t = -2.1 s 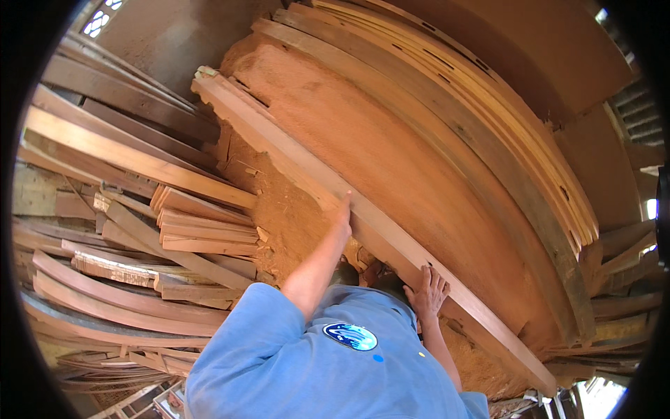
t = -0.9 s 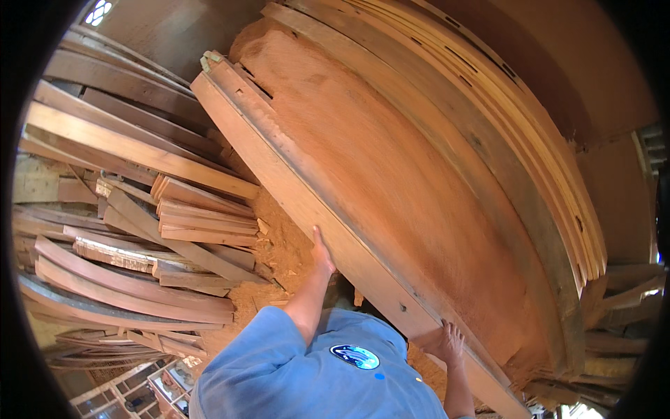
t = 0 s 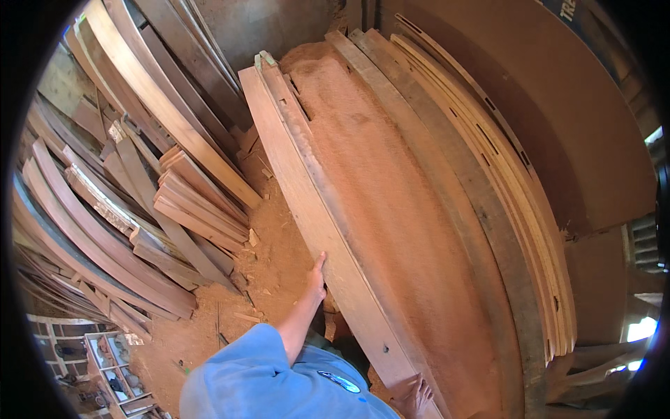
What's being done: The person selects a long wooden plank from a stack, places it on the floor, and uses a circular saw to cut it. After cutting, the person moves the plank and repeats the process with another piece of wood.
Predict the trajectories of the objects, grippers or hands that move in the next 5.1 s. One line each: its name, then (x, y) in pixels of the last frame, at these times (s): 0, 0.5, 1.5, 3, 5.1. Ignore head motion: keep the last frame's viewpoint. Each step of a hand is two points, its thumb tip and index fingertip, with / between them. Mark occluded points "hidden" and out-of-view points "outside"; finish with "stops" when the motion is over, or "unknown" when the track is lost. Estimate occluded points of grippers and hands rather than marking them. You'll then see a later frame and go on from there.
long weathered wooden plank: (345, 278) (332, 267) (148, 392) (171, 321) hidden
left hand: (323, 253)/(331, 257) (302, 247)/(327, 239) (89, 235)/(94, 208) (104, 341)/(103, 322) unknown
right hand: (391, 396)/(421, 375) outside/(444, 414) unknown

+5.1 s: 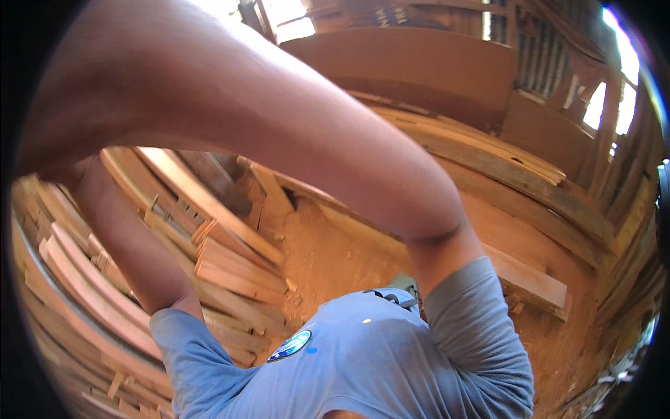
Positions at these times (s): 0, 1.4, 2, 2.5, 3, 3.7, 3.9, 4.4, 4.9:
long weathered wooden plank: hidden (529, 258) (510, 253) (469, 241) (416, 241) (435, 224) (459, 229) (574, 273) (574, 273)

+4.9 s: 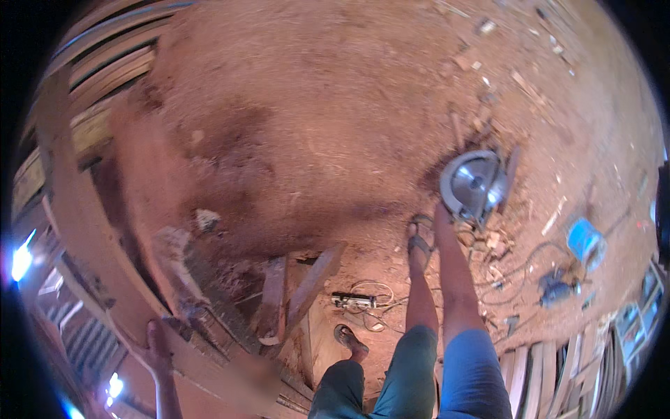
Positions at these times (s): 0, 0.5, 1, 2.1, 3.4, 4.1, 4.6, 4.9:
teal and silver circular saw: (473, 186) (564, 238) hidden hidden hidden hidden hidden hidden
left hand: (147, 324)/(118, 312) (174, 322)/(137, 299) (195, 314)/(157, 285) unknown
right hand: (436, 209)/(443, 192) (554, 233)/(558, 213) unknown

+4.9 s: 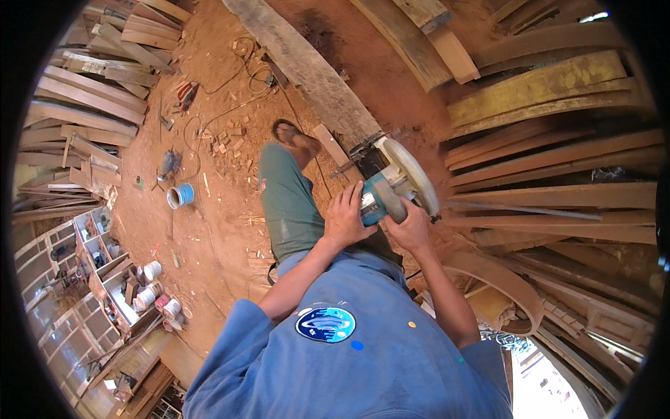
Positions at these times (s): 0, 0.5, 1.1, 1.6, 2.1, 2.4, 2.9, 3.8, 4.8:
teal and silver circular saw: (392, 189) (381, 173) (372, 162) (361, 147) (351, 133) (345, 124) (332, 110) (311, 82) (288, 55)
left hand: (372, 225)/(360, 183) (361, 214)/(349, 169) (353, 202)/(340, 156) (345, 187)/(329, 143) (334, 173)/(319, 130) (328, 165)/(312, 121) (316, 151)/(301, 108) (296, 122)/(283, 82) (274, 91)/(263, 56)
right hand: (385, 215)/(390, 200) (372, 201)/(379, 188) (363, 188)/(369, 174) (351, 171)/(357, 159) (340, 153)/(346, 142) (331, 143)/(338, 133) (318, 127)/(326, 115) (294, 94)/(303, 87) (269, 63)/(279, 60)

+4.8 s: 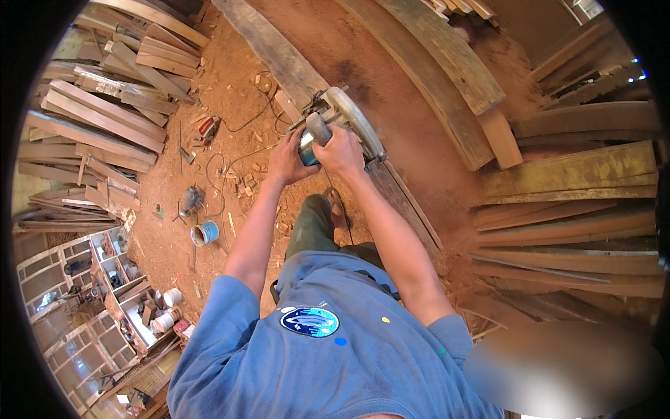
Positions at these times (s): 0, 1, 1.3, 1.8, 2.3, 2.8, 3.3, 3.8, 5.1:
teal and silver circular saw: (332, 129) (308, 95) (301, 86) (292, 77) (284, 67) (277, 59) (271, 53) (266, 48) (264, 45)
left hand: (317, 167)/(303, 124) (291, 134)/(279, 95) (285, 124)/(274, 87) (279, 113)/(266, 79) (270, 103)/(261, 69) (264, 95)/(254, 64) (259, 87)/(249, 59) (256, 78)/(248, 49) (256, 72)/(247, 47)
right hand: (315, 144)/(324, 137) (287, 106)/(297, 101) (280, 96)/(290, 92) (272, 87)/(283, 82) (264, 76)/(274, 73) (257, 67)/(267, 64) (251, 61)/(262, 58) (248, 56)/(259, 52) (251, 48)/(261, 45)

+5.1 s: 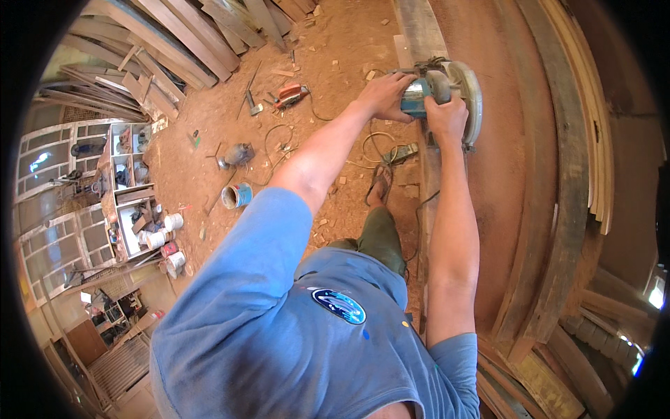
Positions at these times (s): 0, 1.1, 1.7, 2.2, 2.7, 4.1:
teal and silver circular saw: (442, 98) (433, 64) (428, 46) (423, 32) (419, 18) outside
left hand: (410, 120)/(415, 75) (403, 85)/(408, 45) (400, 65)/(404, 30) (395, 50)/(399, 18) (392, 37)/(397, 5) (383, 6)/outside
right hand: (429, 96)/(437, 95) (420, 60)/(427, 61) (414, 40)/(422, 42) (409, 26)/(416, 27) (405, 12)/(413, 13) outside

